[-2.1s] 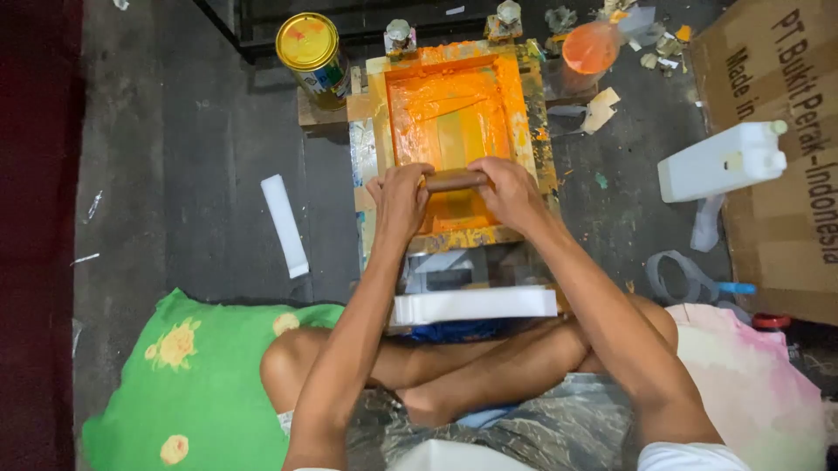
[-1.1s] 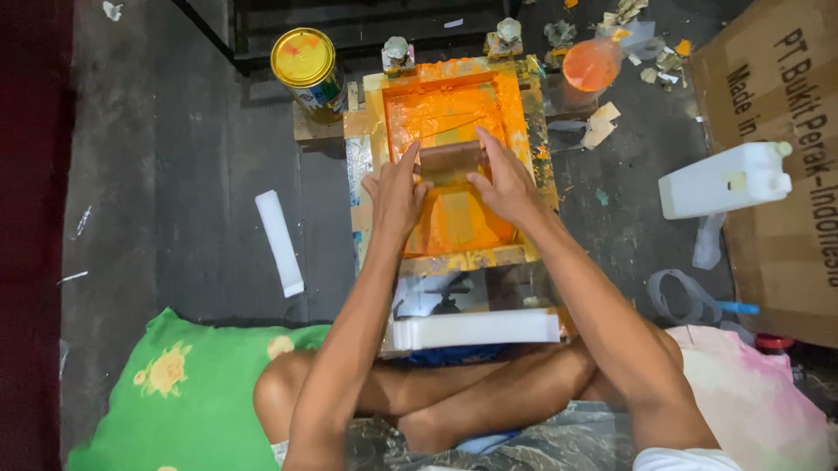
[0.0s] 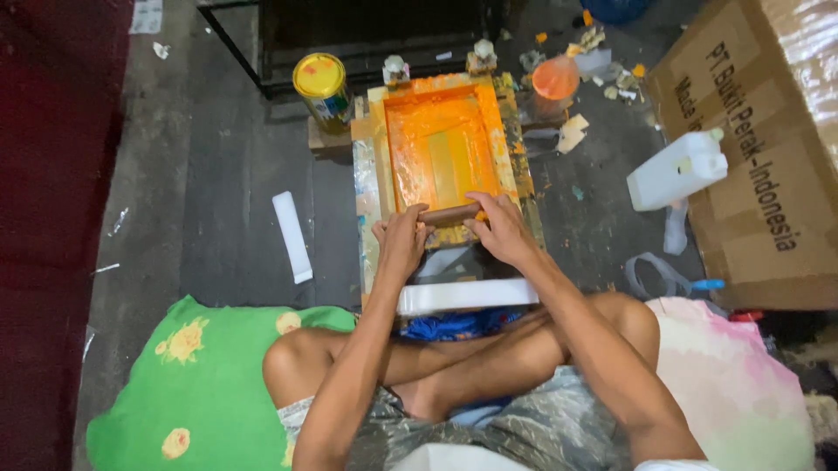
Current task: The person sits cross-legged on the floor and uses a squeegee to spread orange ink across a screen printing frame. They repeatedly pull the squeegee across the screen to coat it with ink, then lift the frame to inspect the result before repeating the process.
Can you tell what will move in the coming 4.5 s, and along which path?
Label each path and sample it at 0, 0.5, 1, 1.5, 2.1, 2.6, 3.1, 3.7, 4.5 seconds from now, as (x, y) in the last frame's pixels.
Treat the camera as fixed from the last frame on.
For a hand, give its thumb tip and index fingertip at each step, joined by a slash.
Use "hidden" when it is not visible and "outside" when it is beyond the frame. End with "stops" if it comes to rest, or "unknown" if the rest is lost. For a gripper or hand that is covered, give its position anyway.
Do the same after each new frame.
wooden squeegee: (449, 215) (439, 157) (441, 157) (448, 214) (447, 209) (438, 147) (440, 161) (448, 217) (434, 133)
left hand: (424, 228)/(427, 208) (419, 181)/(409, 144) (413, 166)/(420, 151) (422, 224)/(424, 204) (430, 227)/(421, 205) (415, 167)/(413, 159) (411, 172)/(414, 159) (421, 232)/(423, 205) (415, 147)/(419, 132)
right hand: (471, 225)/(466, 198) (456, 171)/(460, 131) (458, 154)/(450, 146) (467, 217)/(461, 202) (465, 219)/(472, 192) (453, 160)/(458, 138) (459, 162)/(455, 147) (475, 225)/(460, 197) (453, 136)/(446, 120)

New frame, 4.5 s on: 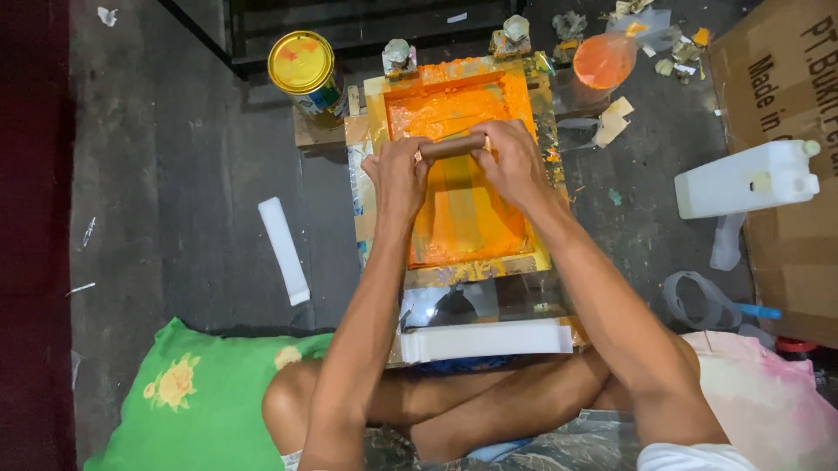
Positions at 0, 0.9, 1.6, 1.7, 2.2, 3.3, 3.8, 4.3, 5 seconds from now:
wooden squeegee: (452, 147) (467, 256) (454, 152) (455, 154) (462, 228) (452, 151) (460, 215) (465, 257) (451, 159)
left hand: (427, 163)/(432, 145) (434, 268)/(435, 239) (427, 174)/(418, 135) (428, 165)/(431, 149) (427, 235)/(433, 213) (420, 171)/(414, 131) (431, 219)/(429, 207) (431, 269)/(433, 237) (427, 170)/(432, 156)
right hand: (477, 151)/(468, 132) (499, 268)/(489, 240) (479, 166)/(481, 117) (475, 160)/(470, 142) (488, 228)/(474, 225) (470, 161)/(477, 116) (488, 215)/(476, 210) (491, 269)/(484, 233) (473, 162)/(467, 138)

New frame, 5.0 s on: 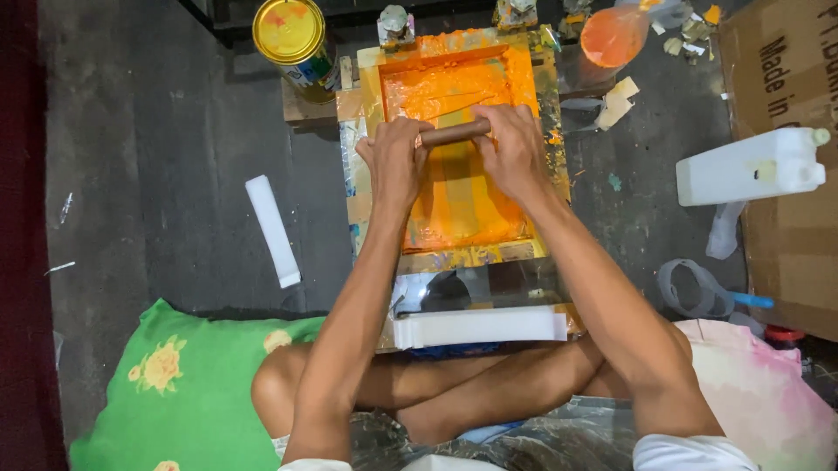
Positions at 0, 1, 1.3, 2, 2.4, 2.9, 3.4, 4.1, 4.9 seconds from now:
wooden squeegee: (453, 135) (457, 236) (493, 210) (537, 203) stops
screen printing frame with orange ink: (452, 149) (452, 149) (452, 149) (454, 157) (454, 153) (463, 108) (465, 105) (456, 155) (462, 160)
translucent white strip: hidden hidden hidden hidden hidden (460, 217) (471, 219) (459, 308) (235, 262)
left hand: (427, 146)/(432, 130) (438, 253)/(433, 225) (458, 260)/(422, 218) (434, 284)/(385, 230) (402, 282)/(372, 241) (369, 225)/(297, 174) (366, 212)/(298, 162) (403, 284)/(358, 242) (256, 268)/(262, 260)
right hand: (476, 138)/(471, 111) (472, 252)/(470, 221) (500, 233)/(509, 221) (553, 268)/(563, 260) (505, 309)/(502, 302) (469, 301)/(464, 286) (473, 282)/(467, 276) (524, 296)/(517, 289) (258, 279)/(248, 273)

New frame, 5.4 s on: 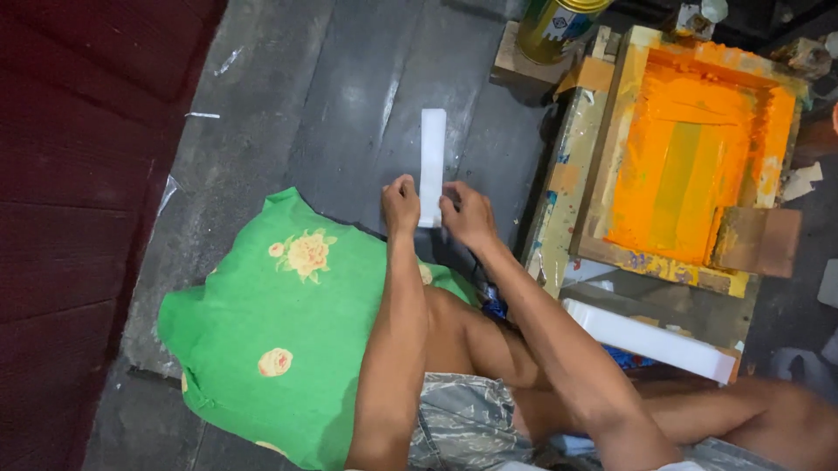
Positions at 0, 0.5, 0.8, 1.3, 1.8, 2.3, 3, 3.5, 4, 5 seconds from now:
translucent white strip: hidden hidden hidden hidden (622, 322) (622, 322) (622, 322) (636, 320) (683, 325) (648, 321)
left hand: (406, 180)/(406, 175) (429, 167)/(420, 168) (427, 168)/(420, 169) (431, 170)/(422, 158) (606, 320)/(589, 286) (607, 326)/(597, 306) (624, 324)/(614, 295) (611, 323)/(603, 287) (662, 331)/(655, 332) (610, 313)/(622, 297)
right hand: (442, 198)/(442, 187) (448, 190)/(442, 169) (450, 191)/(444, 171) (484, 186)/(481, 162) (699, 335)/(699, 320) (672, 344)/(684, 327) (773, 365)/(769, 333) (704, 343)/(712, 337) (768, 359)/(780, 350) (745, 357)/(733, 357)

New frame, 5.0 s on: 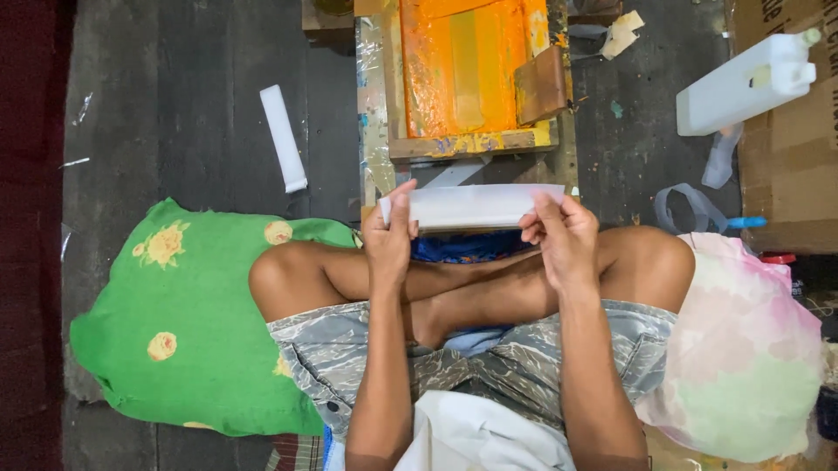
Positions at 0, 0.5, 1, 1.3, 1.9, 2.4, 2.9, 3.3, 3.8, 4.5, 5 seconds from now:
translucent white strip: (473, 201) (511, 204) (459, 193) (459, 186) (463, 201) (473, 181) (446, 201) (464, 203) (493, 198) (474, 200) (491, 196)
left hand: (403, 198)/(414, 181) (425, 196)/(435, 175) (377, 189)/(394, 169) (378, 189)/(394, 171) (425, 189)/(433, 177) (377, 198)/(398, 186) (468, 206)/(449, 160) (400, 194)/(407, 175) (423, 194)/(435, 173) (457, 187)/(457, 165) (432, 196)/(431, 200)
right hand: (540, 196)/(535, 201) (453, 190)/(444, 179) (557, 182)/(550, 174) (555, 182)/(527, 169) (527, 188)/(517, 180) (554, 188)/(552, 183) (485, 201)/(492, 178) (528, 194)/(535, 171) (445, 195)/(439, 180) (528, 190)/(510, 184) (586, 176)/(571, 168)

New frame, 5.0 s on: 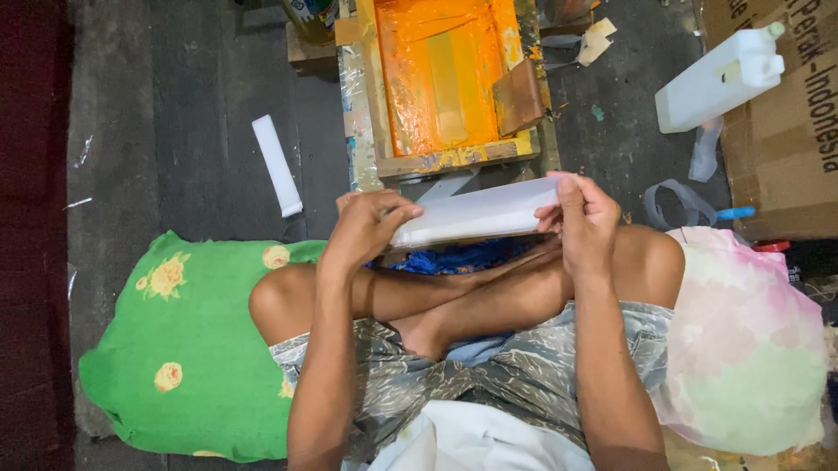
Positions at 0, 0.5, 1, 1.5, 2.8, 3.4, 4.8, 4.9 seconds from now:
screen printing frame with orange ink: (446, 75) (446, 75) (446, 75) (446, 75) (446, 1) outside (449, 68) (449, 69)
translucent white strip: (479, 205) (471, 211) (464, 186) (489, 200) (450, 124) (454, 119) hidden hidden
left hand: (419, 209)/(419, 213) (418, 215)/(427, 211) (395, 215)/(402, 210) (429, 216)/(442, 215) (364, 71)/(341, 56) (363, 68)/(340, 50) (397, 179)/(379, 159) (398, 179)/(379, 156)
right hand: (567, 179)/(553, 173) (454, 203)/(442, 203) (504, 182)/(503, 178) (502, 196)/(507, 179) (460, 180)/(455, 169) (463, 165)/(458, 153) (480, 196)/(473, 194) (480, 197)/(474, 192)

